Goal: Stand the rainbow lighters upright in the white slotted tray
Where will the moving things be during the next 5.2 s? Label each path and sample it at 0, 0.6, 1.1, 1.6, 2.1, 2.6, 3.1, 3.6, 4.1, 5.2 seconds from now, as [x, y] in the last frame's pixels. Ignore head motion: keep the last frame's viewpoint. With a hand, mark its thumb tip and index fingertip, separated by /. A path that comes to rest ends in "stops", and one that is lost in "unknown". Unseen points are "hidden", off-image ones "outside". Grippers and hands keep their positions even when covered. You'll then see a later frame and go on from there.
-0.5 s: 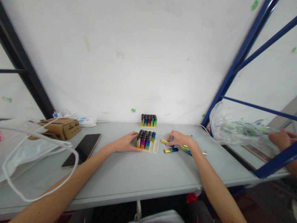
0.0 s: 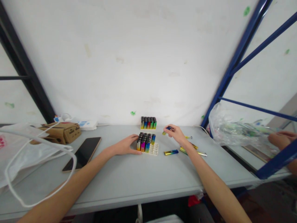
blue and yellow lighter: [167, 131] [164, 135] [158, 138] [154, 141] stops
blue and yellow lighter: [171, 152] [171, 152] [171, 152] [171, 152] [171, 152] [171, 152] [171, 152] [165, 144] [166, 139] [159, 138]
right hand: [164, 129]/[164, 130] [159, 132]/[164, 139] [154, 137]/[158, 141] [153, 139]/[159, 144] [152, 140]/[160, 146] [152, 141]/[160, 147] [162, 146]/[165, 145] [168, 148]/[168, 146] [164, 130]/[165, 136] [156, 136]/[158, 140]

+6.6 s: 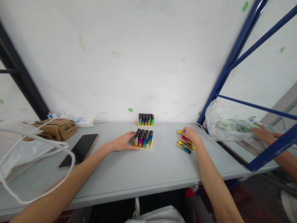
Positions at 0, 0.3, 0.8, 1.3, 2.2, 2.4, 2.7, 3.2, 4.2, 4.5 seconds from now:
silver and gold lighter: [181, 132] [171, 126] [159, 132] [161, 131] [152, 141] [151, 142] stops
blue and yellow lighter: [185, 149] [185, 149] [185, 149] [185, 149] [185, 149] [185, 149] [185, 149] [185, 149] [165, 143] [163, 142]
red and gold lighter: [187, 140] [187, 140] [187, 140] [187, 140] [187, 140] [187, 140] [187, 140] [187, 140] [164, 137] [163, 136]
silver and gold lighter: [183, 144] [183, 144] [183, 144] [183, 144] [183, 144] [183, 144] [183, 144] [183, 144] [165, 140] [164, 140]
right hand: [182, 134]/[182, 134] [170, 127]/[170, 126] [159, 126]/[157, 133] [157, 129]/[162, 136] [151, 139]/[157, 143] [150, 140]/[155, 144] [148, 143]/[152, 145] [177, 138]/[175, 130] [164, 144]/[162, 138] [161, 143]/[162, 141]

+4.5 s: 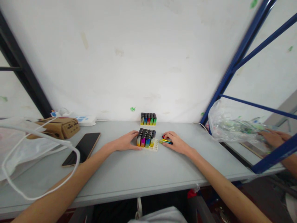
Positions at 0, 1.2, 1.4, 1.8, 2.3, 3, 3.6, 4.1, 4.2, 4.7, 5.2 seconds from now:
blue and yellow lighter: [167, 142] [168, 126] [167, 129] [165, 131] [162, 130] [154, 143] stops
red and gold lighter: [166, 136] [166, 137] [166, 137] hidden hidden hidden hidden [167, 136] [167, 134] [165, 125] [170, 128]
right hand: [164, 143]/[164, 140] [164, 122]/[165, 129] [162, 126]/[166, 133] [159, 128]/[164, 135] [159, 128]/[160, 133] [153, 144]/[159, 146] [152, 146]/[159, 146] [169, 137]/[170, 137] [168, 136]/[170, 135] [166, 127]/[164, 127] [163, 127]/[161, 127]

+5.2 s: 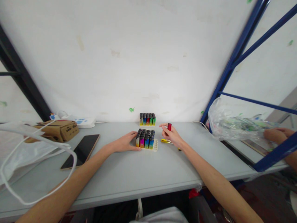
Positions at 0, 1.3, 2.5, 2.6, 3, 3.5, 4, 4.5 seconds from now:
red and gold lighter: [169, 128] [165, 131] [158, 135] stops
silver and gold lighter: [167, 141] [167, 141] hidden hidden [165, 141] [168, 128] [167, 130] [166, 129]
right hand: [162, 127]/[160, 127] [163, 124]/[161, 131] [155, 133]/[159, 138] [155, 136]/[158, 139] [161, 142]/[160, 137] [166, 129]/[165, 127] [163, 125]/[161, 129] [161, 127]/[168, 135]

